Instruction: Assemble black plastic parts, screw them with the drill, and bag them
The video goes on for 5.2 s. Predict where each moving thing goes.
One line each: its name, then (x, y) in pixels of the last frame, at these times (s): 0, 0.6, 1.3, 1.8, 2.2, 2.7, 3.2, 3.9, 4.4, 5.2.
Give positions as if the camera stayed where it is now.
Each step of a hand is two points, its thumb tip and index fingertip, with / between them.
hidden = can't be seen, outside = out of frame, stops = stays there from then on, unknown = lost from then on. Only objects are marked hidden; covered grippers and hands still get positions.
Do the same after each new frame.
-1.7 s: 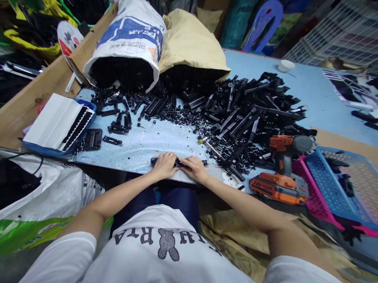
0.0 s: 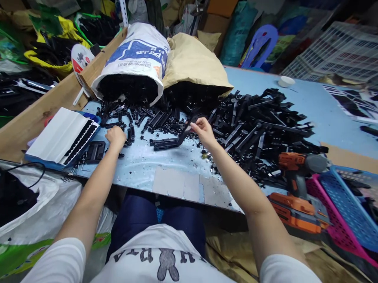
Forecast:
black plastic channel piece: (185, 132) (181, 181) (185, 178) (177, 179) (171, 176) (168, 177) (165, 179) (165, 179) (171, 176) (171, 176)
short black plastic link: (116, 140) (147, 147) (171, 168) (167, 172) (162, 175) hidden hidden hidden (164, 181) (164, 181)
long black plastic arm: hidden hidden hidden hidden hidden (236, 147) (185, 191) (185, 187) (193, 187) (193, 187)
left hand: (122, 134)/(119, 131) (149, 149)/(145, 151) (174, 171)/(176, 163) (169, 175)/(170, 162) (170, 175)/(177, 172) (174, 181)/(176, 174) (180, 196)/(179, 179) (180, 192)/(174, 178) (166, 135)/(163, 132) (157, 169)/(159, 168)
right hand: (191, 124)/(193, 122) (181, 186)/(177, 173) (179, 172)/(176, 158) (190, 162)/(188, 151) (234, 143)/(244, 137) (230, 155)/(233, 147) (188, 195)/(193, 190) (190, 191)/(196, 186) (198, 178)/(199, 172) (193, 168)/(192, 166)

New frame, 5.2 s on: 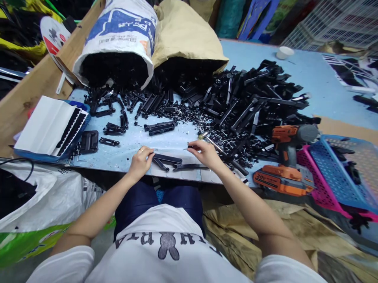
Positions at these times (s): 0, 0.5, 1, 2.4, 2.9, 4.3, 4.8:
black plastic channel piece: (168, 159) (168, 160) (167, 160) (167, 162) (171, 162) (160, 135) (160, 135)
left hand: (153, 153)/(155, 152) (152, 159)/(156, 155) (180, 170)/(179, 156) (164, 168)/(159, 167) (169, 166)/(165, 163) (139, 121)/(133, 117) (119, 124)/(121, 122)
right hand: (188, 149)/(187, 147) (182, 161)/(180, 161) (182, 167)/(180, 157) (156, 168)/(149, 160) (176, 170)/(176, 154) (173, 94)/(174, 89) (184, 151)/(183, 147)

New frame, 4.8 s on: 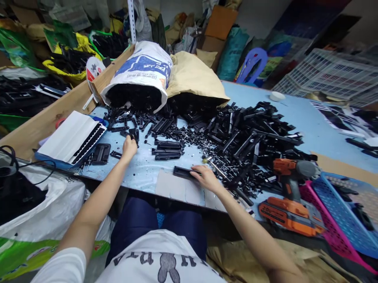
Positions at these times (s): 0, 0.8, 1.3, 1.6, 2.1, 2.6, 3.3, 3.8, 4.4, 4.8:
black plastic channel piece: (185, 173) (184, 172) (185, 175) (180, 175) (177, 175) (170, 178) (166, 178) (164, 179) (175, 175) (175, 175)
short black plastic link: (133, 136) (169, 165) (171, 169) (175, 166) hidden hidden hidden hidden (166, 182) (166, 182)
long black plastic arm: hidden hidden hidden hidden hidden (233, 142) (189, 190) (186, 186) (197, 187) (197, 187)
left hand: (132, 140)/(134, 138) (171, 167)/(170, 162) (175, 172)/(177, 161) (174, 169)/(176, 158) (172, 180)/(179, 171) (171, 182)/(176, 176) (181, 189)/(181, 178) (182, 192)/(178, 180) (186, 137)/(186, 136) (183, 134)/(184, 134)
right hand: (189, 173)/(188, 168) (182, 174)/(179, 166) (185, 170)/(180, 158) (181, 174)/(180, 159) (228, 140)/(227, 138) (233, 145)/(229, 143) (186, 195)/(190, 191) (186, 189)/(189, 186) (194, 179)/(194, 173) (193, 138)/(190, 137)

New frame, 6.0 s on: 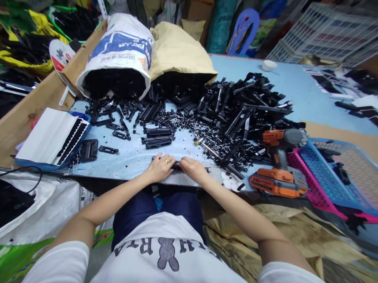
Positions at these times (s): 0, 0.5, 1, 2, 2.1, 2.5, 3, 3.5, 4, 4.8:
black plastic channel piece: (167, 162) (168, 166) (168, 166) (158, 146) (155, 148) stops
black plastic channel piece: hidden hidden hidden hidden hidden (182, 109) (177, 162) (174, 165) (166, 162) (162, 168)
short black plastic link: hidden hidden hidden hidden hidden (118, 134) (143, 146) (160, 161) (160, 157) hidden
left hand: (171, 169)/(174, 161) (177, 172)/(176, 161) (174, 170)/(167, 168) (160, 146)/(158, 136) (148, 136)/(144, 128) (125, 125)/(122, 124) (146, 147)/(144, 147) (162, 162)/(163, 153) (159, 161)/(159, 152) (167, 170)/(169, 159)
right hand: (179, 165)/(180, 167) (183, 173)/(180, 162) (187, 179)/(195, 173) (185, 103)/(182, 102) (184, 103)/(181, 103) (181, 114)/(183, 113) (180, 167)/(181, 155) (170, 161)/(165, 151) (167, 164)/(164, 152) (201, 123)/(200, 124)

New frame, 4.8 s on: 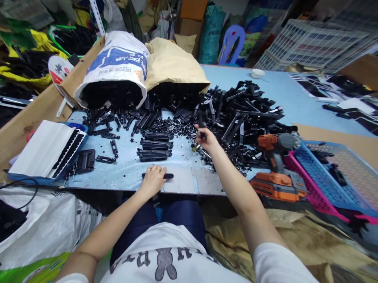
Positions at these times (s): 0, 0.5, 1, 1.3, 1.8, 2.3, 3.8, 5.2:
black plastic channel piece: (161, 176) (159, 176) (156, 178) (155, 177) (172, 175) (172, 175) (169, 175) (160, 183)
long black plastic arm: (201, 126) (192, 174) (178, 183) (178, 181) (193, 186) (193, 186) (192, 183) (170, 186)
left hand: (166, 177)/(168, 167) (173, 175)/(174, 167) (174, 189)/(172, 173) (174, 187)/(171, 175) (184, 135)/(184, 134) (183, 139)/(186, 139) (181, 187)/(179, 174) (170, 197)/(168, 180)
right hand: (197, 129)/(196, 130) (190, 180)/(188, 175) (181, 185)/(182, 180) (181, 183)/(182, 178) (196, 176)/(195, 170) (206, 145)/(205, 142) (185, 186)/(182, 174) (159, 153)/(156, 149)

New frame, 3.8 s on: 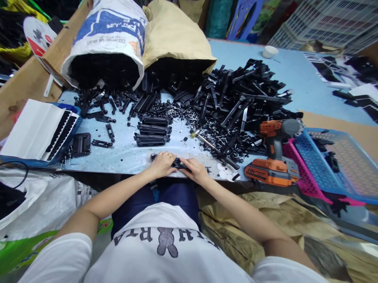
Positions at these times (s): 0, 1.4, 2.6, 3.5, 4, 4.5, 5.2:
black plastic channel piece: (167, 160) (158, 167) (154, 147) stops
long black plastic arm: (189, 167) (167, 170) hidden hidden hidden hidden hidden
black plastic channel piece: hidden hidden (168, 156) (164, 158) (168, 169) (161, 161) (155, 164)
long black plastic arm: hidden hidden (244, 120) (244, 120) (243, 127) (180, 172) (176, 171)
left hand: (178, 170)/(177, 158) (167, 180)/(166, 164) (152, 153)/(156, 146) (156, 161)/(152, 150) (173, 173)/(176, 167) (170, 167)/(173, 159) (174, 176)/(169, 165)
right hand: (182, 170)/(180, 158) (156, 137)/(154, 133) (167, 160)/(164, 151) (170, 162)/(169, 148) (232, 143)/(235, 145) (180, 177)/(185, 173) (179, 173)/(184, 169)

